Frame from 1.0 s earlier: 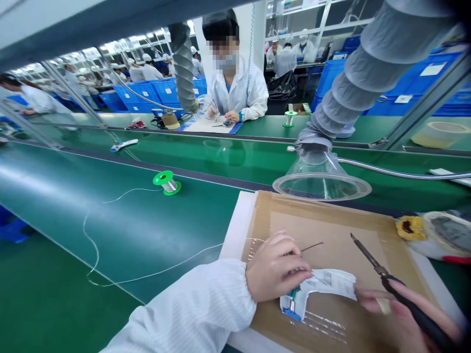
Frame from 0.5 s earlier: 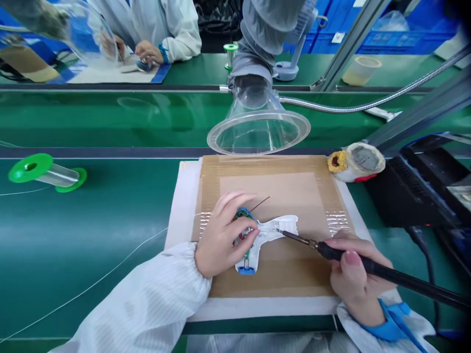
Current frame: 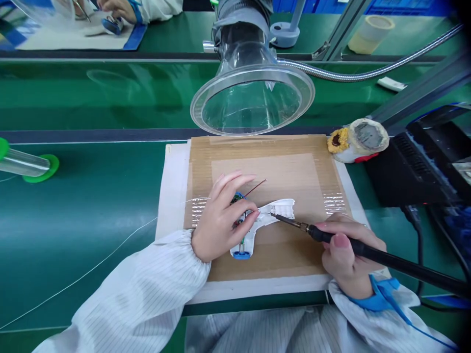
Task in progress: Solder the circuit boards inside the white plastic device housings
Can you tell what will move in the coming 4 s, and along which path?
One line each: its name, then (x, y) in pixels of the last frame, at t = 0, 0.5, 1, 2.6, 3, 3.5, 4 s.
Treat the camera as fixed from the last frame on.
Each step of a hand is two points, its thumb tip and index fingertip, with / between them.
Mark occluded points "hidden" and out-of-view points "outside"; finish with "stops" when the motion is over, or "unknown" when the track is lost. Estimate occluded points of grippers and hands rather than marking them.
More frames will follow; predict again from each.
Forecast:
black soldering iron: (342, 242) (341, 241) (351, 246) (345, 223) (310, 223) (306, 220) (338, 224)
thin silver solder wire: (163, 215) (164, 214) (164, 217) (160, 187) (163, 184) stops
left hand: (253, 208)/(255, 213) (254, 208)/(256, 213) (255, 204)/(257, 208) (234, 170)/(238, 172) (271, 206)/(279, 208) (256, 205)/(259, 209) (257, 208)/(261, 214)
right hand: (325, 230)/(312, 229) (325, 233)/(312, 230) (339, 238)/(323, 231) (312, 215)/(310, 200) (287, 215)/(285, 199) (286, 216)/(283, 200) (314, 220)/(312, 201)

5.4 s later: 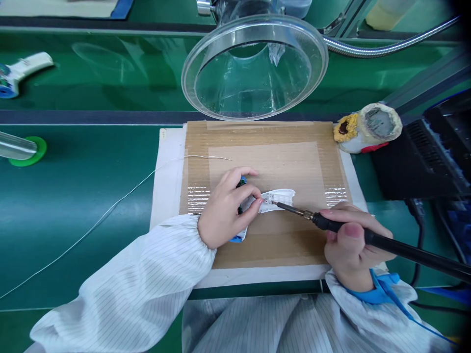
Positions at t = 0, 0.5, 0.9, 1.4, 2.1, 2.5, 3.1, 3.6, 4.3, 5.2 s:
black soldering iron: (350, 231) (316, 211) (312, 212) (354, 228) (346, 233) (334, 218) (323, 215) (295, 210) (330, 212) (305, 215)
white housing with circuit board: (258, 204) (257, 204) (257, 206) (257, 206) (257, 206) (257, 206) (253, 207) (70, 3) (198, 24) (198, 24)
white housing with circuit board: (18, 73) (18, 73) (18, 73) (18, 73) (18, 73) (18, 73) (18, 73) (18, 73) (219, 212) (242, 217)
left hand: (257, 198)/(259, 203) (257, 197)/(259, 203) (255, 199)/(257, 204) (256, 198)/(259, 204) (255, 198)/(257, 204) (256, 198)/(257, 204) (255, 203)/(256, 191) (132, 81)/(125, 85) (188, 254)/(203, 256) (257, 195)/(258, 203)
right hand: (343, 224)/(316, 217) (289, 205)/(291, 187) (284, 207)/(286, 188) (334, 223)/(317, 204) (327, 222)/(309, 218) (307, 209)/(304, 191) (282, 218)/(295, 196) (277, 227)/(278, 209) (292, 212)/(308, 191) (282, 215)/(281, 192)

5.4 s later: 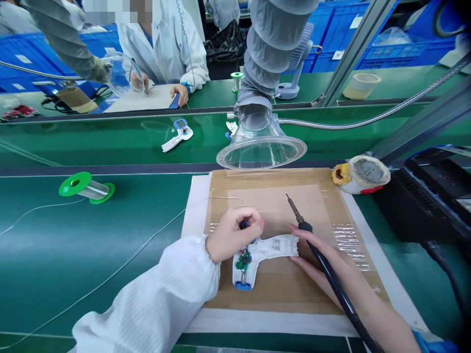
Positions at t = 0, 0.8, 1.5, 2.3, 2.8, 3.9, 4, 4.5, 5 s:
black soldering iron: (318, 253) (364, 263) (347, 274) (343, 268) (347, 273) (351, 269) (348, 271) (345, 272) (335, 265)
thin silver solder wire: (185, 209) (185, 209) (185, 209) (185, 209) (184, 226) (191, 201) stops
white housing with circuit board: (258, 252) (260, 246) (262, 247) (263, 244) (260, 243) (265, 243) stops
left hand: (268, 217)/(260, 235) (263, 234)/(265, 238) (265, 235)/(266, 237) (267, 230)/(267, 232) (236, 200)/(239, 197) (267, 236)/(270, 242) stops
right hand: (297, 252)/(292, 229) (349, 256)/(335, 244) (322, 260)/(316, 257) (327, 259)/(318, 252) (334, 266)/(324, 256) (341, 266)/(323, 254) (339, 265)/(322, 255) (330, 263)/(317, 258) unknown

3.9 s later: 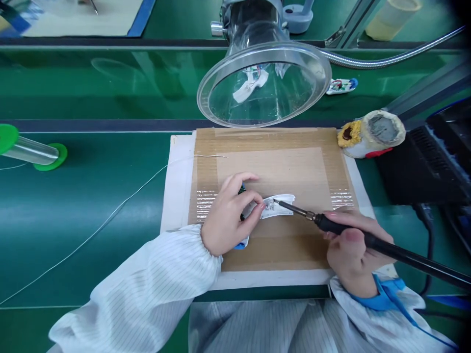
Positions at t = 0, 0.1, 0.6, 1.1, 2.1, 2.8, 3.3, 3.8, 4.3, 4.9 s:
black soldering iron: (352, 233) (348, 235) (343, 236) (332, 230) (314, 219) (347, 232) (340, 218) (314, 217) (312, 215) (307, 217)
white housing with circuit board: (258, 210) (258, 210) (258, 210) (258, 211) (262, 210) (261, 210) (260, 211) (260, 210) (256, 209) (86, 49)
left hand: (259, 203)/(262, 209) (259, 203)/(262, 209) (259, 203)/(262, 210) (260, 203)/(263, 210) (260, 203)/(262, 210) (260, 202)/(262, 209) (260, 202)/(261, 209) (259, 202)/(260, 208) (238, 194)/(256, 191) (82, 128)/(61, 105)
right hand: (341, 231)/(321, 219) (339, 230)/(320, 220) (328, 227)/(313, 223) unknown

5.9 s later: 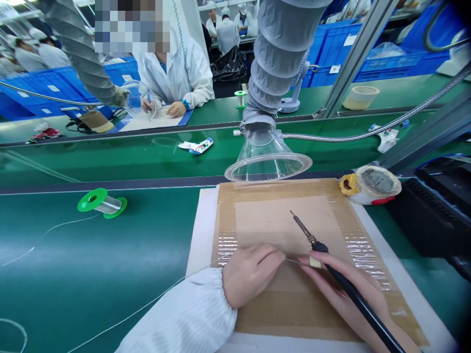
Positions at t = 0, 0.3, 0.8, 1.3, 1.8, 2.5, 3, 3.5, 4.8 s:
thin silver solder wire: (202, 270) (203, 268) (204, 265) (204, 263) (204, 262) stops

